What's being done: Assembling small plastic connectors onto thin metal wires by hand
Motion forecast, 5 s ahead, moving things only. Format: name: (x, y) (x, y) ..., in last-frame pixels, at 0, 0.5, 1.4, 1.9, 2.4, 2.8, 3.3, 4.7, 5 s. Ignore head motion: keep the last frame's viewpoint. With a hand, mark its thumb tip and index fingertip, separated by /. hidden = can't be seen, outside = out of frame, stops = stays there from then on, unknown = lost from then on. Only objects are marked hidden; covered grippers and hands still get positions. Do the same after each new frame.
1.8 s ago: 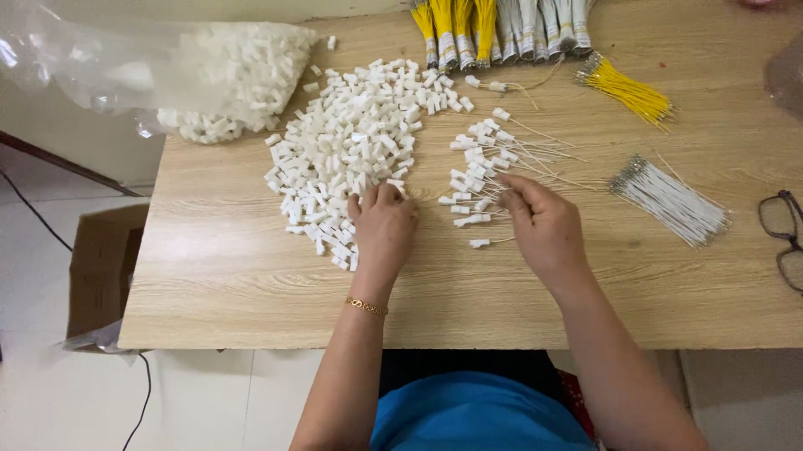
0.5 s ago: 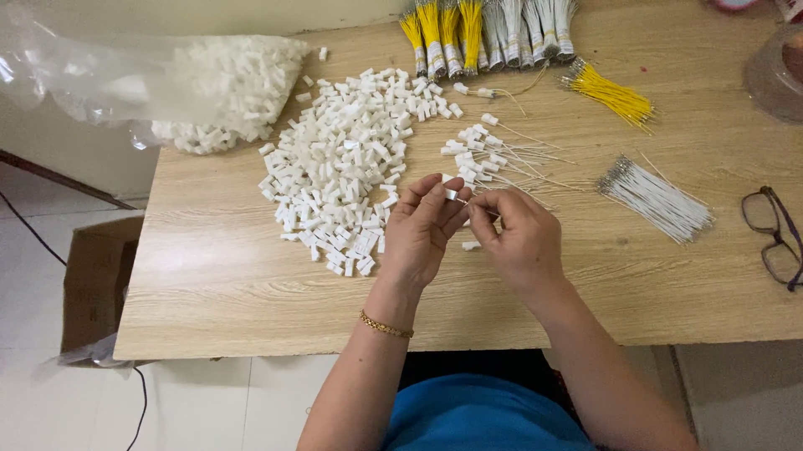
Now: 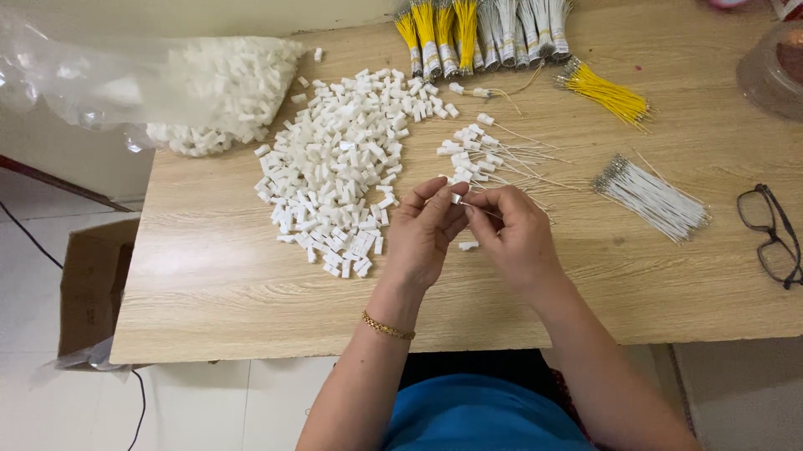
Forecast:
bunch of white wires with metal tips: hidden hidden hidden (661, 178) (688, 171) (609, 187) (749, 192) (510, 241) (505, 236)
left hand: (444, 192)/(443, 182) (453, 196)/(447, 188) (394, 223)/(395, 208) (405, 232)/(402, 210) (597, 271)/(609, 212) (597, 270)/(584, 207) (587, 272)/(568, 214) (388, 206)/(385, 194) (435, 229)/(439, 210)
right hand: (471, 205)/(474, 202) (472, 209)/(474, 206) (621, 192)/(638, 173) (655, 171)/(663, 170) (688, 166)/(681, 165) (612, 187)/(606, 184) (765, 169)/(737, 163) (488, 243)/(493, 248) (482, 238)/(485, 238)

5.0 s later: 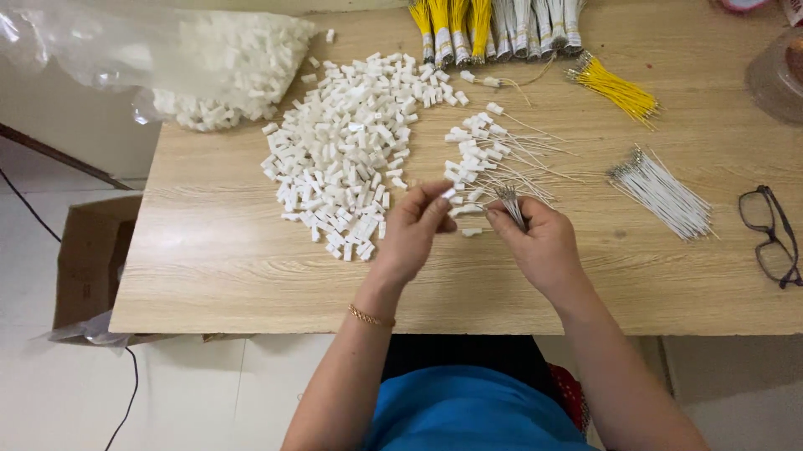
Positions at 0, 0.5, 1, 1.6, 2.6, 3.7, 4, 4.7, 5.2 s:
bunch of white wires with metal tips: (513, 209) (497, 206) (496, 206) (491, 199) (620, 159) (510, 202) (502, 204) (506, 203) (513, 199)
small white plastic connector: (448, 193) (453, 204) (455, 204) (461, 199) (457, 177) hidden hidden hidden hidden
small white plastic connector: hidden hidden hidden hidden hidden hidden hidden (470, 198) (450, 195)
left hand: (443, 202)/(448, 184) (439, 196)/(455, 196) (439, 196)/(455, 197) (447, 188)/(460, 193) (444, 170)/(457, 171) (404, 193)/(409, 191) (411, 195)/(409, 192) (466, 198)/(469, 199) (462, 201)/(458, 185)
right hand: (490, 211)/(493, 211) (480, 207)/(489, 221) (479, 211)/(493, 217) (481, 203)/(488, 203) (602, 153)/(591, 148) (496, 200)/(491, 199) (487, 206)/(484, 207) (491, 199)/(490, 213) (490, 196)/(490, 203)

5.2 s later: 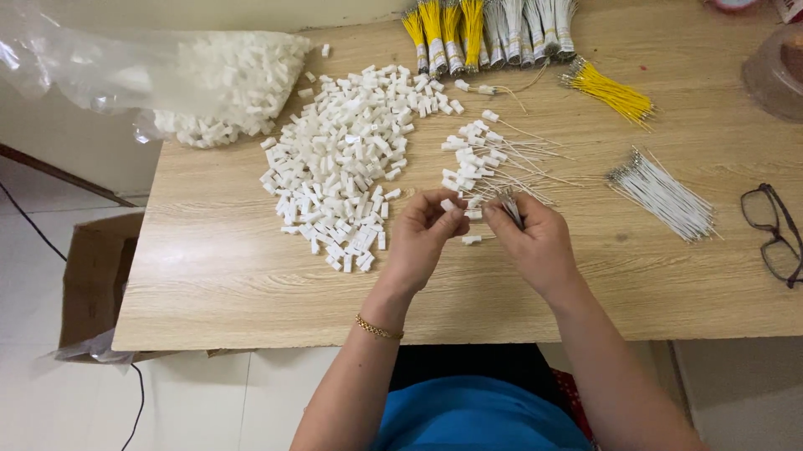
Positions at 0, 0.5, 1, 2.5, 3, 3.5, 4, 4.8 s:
bunch of white wires with metal tips: (509, 208) (503, 215) (502, 221) (583, 174) (506, 206) stops
small white plastic connector: (448, 205) (460, 208) (464, 210) (447, 175) hidden hidden hidden hidden
small white plastic connector: hidden hidden hidden hidden hidden (474, 200) (473, 197) (458, 191)
left hand: (459, 211)/(456, 194) (469, 215)/(465, 192) (467, 212)/(469, 195) (457, 199)/(456, 171) (406, 196)/(403, 187) (469, 202)/(473, 197) (463, 196)/(468, 191) (450, 190)/(450, 180)
right hand: (486, 205)/(487, 213) (483, 212)/(493, 229) (480, 219)/(491, 226) (571, 168)/(558, 164) (481, 211)/(485, 212) (480, 209)/(486, 207) (483, 207)/(486, 204) (483, 200)/(488, 205)

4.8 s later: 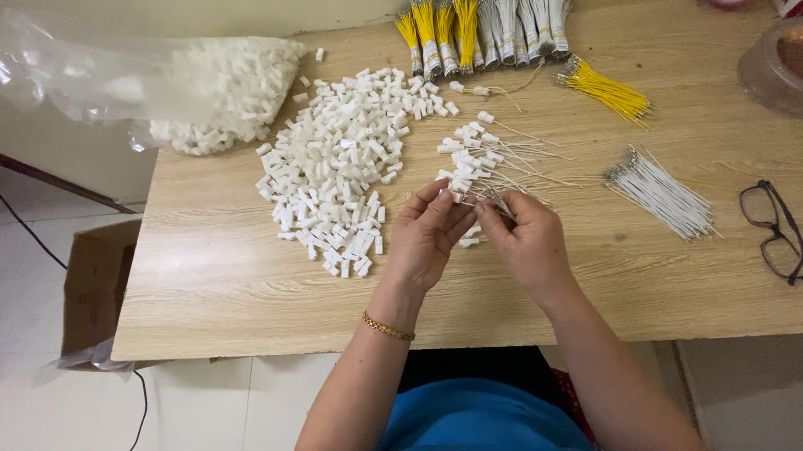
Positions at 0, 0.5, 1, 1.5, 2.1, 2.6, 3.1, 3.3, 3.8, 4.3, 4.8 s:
bunch of white wires with metal tips: (502, 208) (502, 209) (497, 207) (486, 188) (555, 172) (507, 197) (494, 194) (488, 198) (495, 197) (491, 202) (488, 206)
small white plastic connector: (453, 195) (453, 197) (459, 199) (466, 181) hidden hidden hidden hidden hidden hidden hidden
left hand: (445, 194)/(446, 184) (447, 196)/(445, 187) (454, 198)/(449, 192) (461, 179)/(453, 177) (384, 209)/(369, 202) (385, 183)/(385, 180) (444, 198)/(449, 189) (459, 199)/(461, 190) (454, 198)/(455, 189) (433, 192)/(445, 189) (438, 194)/(451, 190)
right hand: (478, 204)/(484, 208) (480, 208)/(487, 213) (482, 205)/(487, 210) (481, 185)/(482, 191) (546, 166)/(537, 161) (484, 198)/(484, 199) (472, 186)/(472, 198) (466, 193)/(473, 205) (470, 198)/(473, 194) (473, 204)/(477, 203) (468, 207)/(479, 210)

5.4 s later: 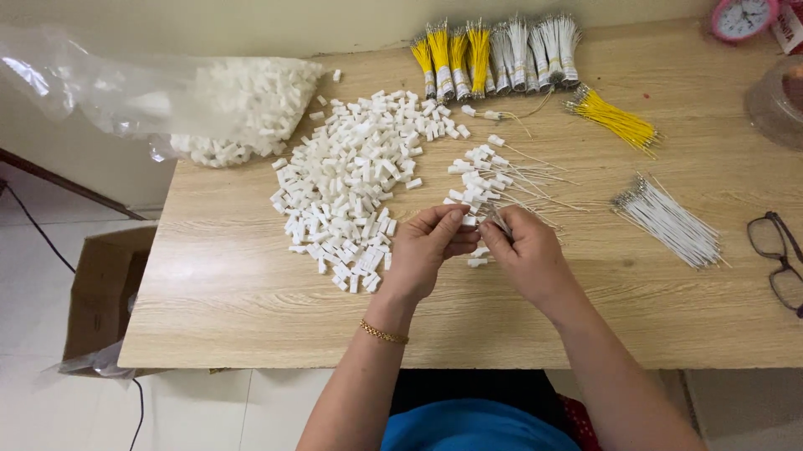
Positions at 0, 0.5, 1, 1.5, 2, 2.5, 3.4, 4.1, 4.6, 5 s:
bunch of white wires with metal tips: (499, 224) (540, 194) (552, 175) (514, 208) (509, 221) (506, 220) (503, 215) (500, 190) (533, 164) (499, 210)
small white plastic connector: (469, 220) (471, 198) hidden hidden hidden hidden hidden hidden hidden hidden
small white plastic connector: hidden hidden hidden (457, 196) (463, 210) (470, 210) (471, 208) (464, 189) hidden hidden
small white plastic connector: hidden hidden hidden (410, 200) (410, 200) (410, 200) (410, 200) (410, 200) (444, 201) (476, 202)
left hand: (457, 214)/(466, 210) (466, 198)/(469, 192) (418, 185)/(416, 183) (449, 202)/(455, 184) (453, 204)/(451, 193) (461, 205)/(458, 194) (461, 204)/(457, 197) (467, 193)/(460, 176) (425, 210)/(427, 202) (467, 203)/(470, 198)
right hand: (487, 228)/(489, 230) (530, 176)/(526, 195) (545, 179)/(538, 187) (492, 209)/(491, 211) (494, 218)/(491, 230) (493, 209)/(490, 224) (490, 216)/(491, 219) (494, 195)/(500, 204) (531, 166)/(524, 173) (488, 210)/(484, 214)

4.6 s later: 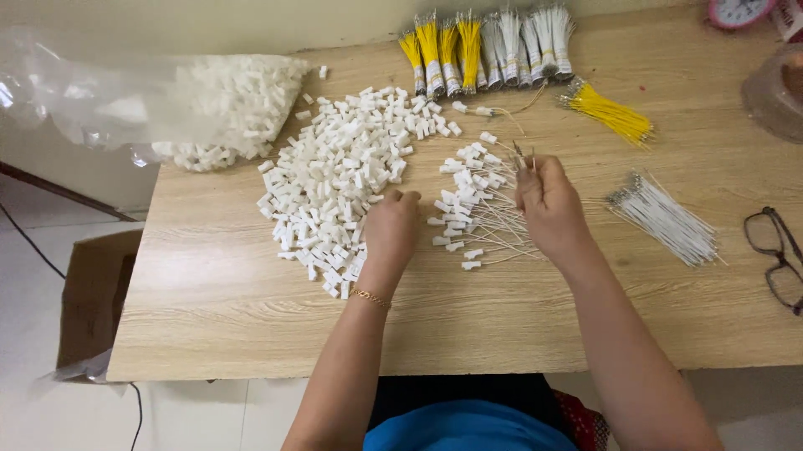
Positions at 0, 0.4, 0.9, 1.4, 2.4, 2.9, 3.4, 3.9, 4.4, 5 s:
bunch of white wires with metal tips: (527, 164) (492, 212) (502, 212) (514, 210) (507, 217) (499, 219) (496, 218) (490, 219) (489, 200) (531, 168)
small white plastic connector: (435, 204) (468, 205) (473, 208) (476, 203) (453, 200) (455, 202) (460, 202) (461, 203) (470, 187) hidden
left hand: (417, 210)/(419, 202) (459, 207)/(462, 200) (464, 208)/(470, 205) (466, 204)/(470, 202) (441, 196)/(445, 184) (442, 195)/(444, 190) (447, 194)/(446, 190) (449, 196)/(448, 194) (466, 180)/(463, 175) (401, 182)/(402, 174)
right hand: (525, 166)/(518, 172) (480, 213)/(477, 216) (480, 214)/(479, 215) (492, 204)/(488, 207) (482, 217)/(483, 210) (475, 218)/(481, 216) (470, 215)/(479, 216) (480, 217)/(481, 214) (484, 201)/(484, 197) (524, 185)/(514, 168)

